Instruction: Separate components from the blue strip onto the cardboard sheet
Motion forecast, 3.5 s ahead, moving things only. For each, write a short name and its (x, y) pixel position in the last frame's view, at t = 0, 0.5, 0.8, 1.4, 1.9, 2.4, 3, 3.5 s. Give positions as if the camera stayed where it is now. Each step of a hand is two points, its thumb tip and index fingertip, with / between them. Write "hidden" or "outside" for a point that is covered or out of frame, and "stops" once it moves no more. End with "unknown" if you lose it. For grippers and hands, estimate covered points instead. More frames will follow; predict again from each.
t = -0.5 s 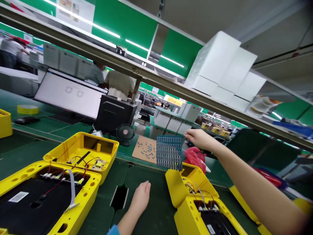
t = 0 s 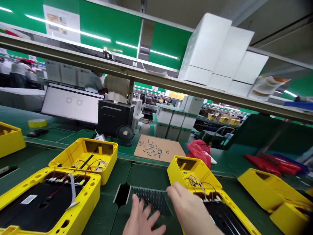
blue circuit board panel: (151, 199) (139, 216) (137, 222) (142, 229) (140, 232) (134, 220) (136, 195) (155, 208)
bunch of narrow blue circuit strips: hidden hidden hidden hidden hidden outside (259, 233) outside
left hand: (134, 194)/(146, 196) (131, 213)/(132, 209) (125, 219)/(124, 214) outside/(134, 222) (136, 234)/(134, 221) (134, 231)/(132, 227) (135, 203)/(134, 209) (150, 222)/outside
right hand: (177, 197)/(171, 198) outside (172, 226)/(166, 214) (171, 220)/(170, 224) (168, 221)/(165, 222) outside (273, 222)/(266, 218) (192, 223)/(183, 212)

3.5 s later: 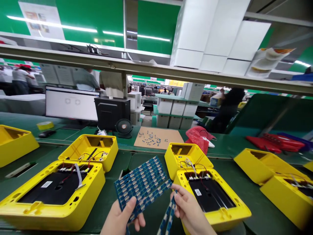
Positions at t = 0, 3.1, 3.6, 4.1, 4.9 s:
blue circuit board panel: (142, 185) (174, 140) stops
bunch of narrow blue circuit strips: (168, 216) hidden hidden (151, 201) (144, 199)
left hand: (137, 195)/(139, 208) (172, 133)/(171, 134) (175, 173)/(177, 174) (153, 215)/(159, 222) (148, 207)/(153, 216)

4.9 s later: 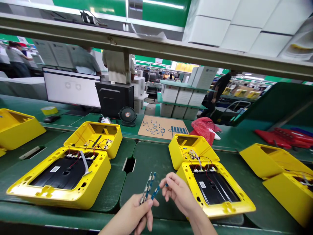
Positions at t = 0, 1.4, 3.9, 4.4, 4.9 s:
bunch of narrow blue circuit strips: (149, 189) (145, 190) hidden hidden (135, 151)
right hand: (166, 180)/(165, 183) (153, 190)/(153, 192) (145, 132)/(143, 130) (144, 130)/(142, 129) (138, 134)/(138, 137)

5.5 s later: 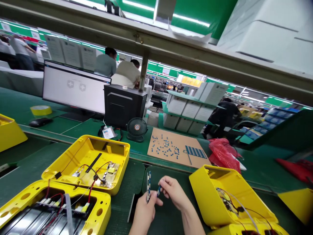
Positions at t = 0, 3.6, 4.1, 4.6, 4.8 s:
right hand: (160, 181)/(159, 186) (166, 149)/(166, 146) (150, 171)/(146, 171) (154, 175)/(152, 177) (154, 175)/(153, 179)

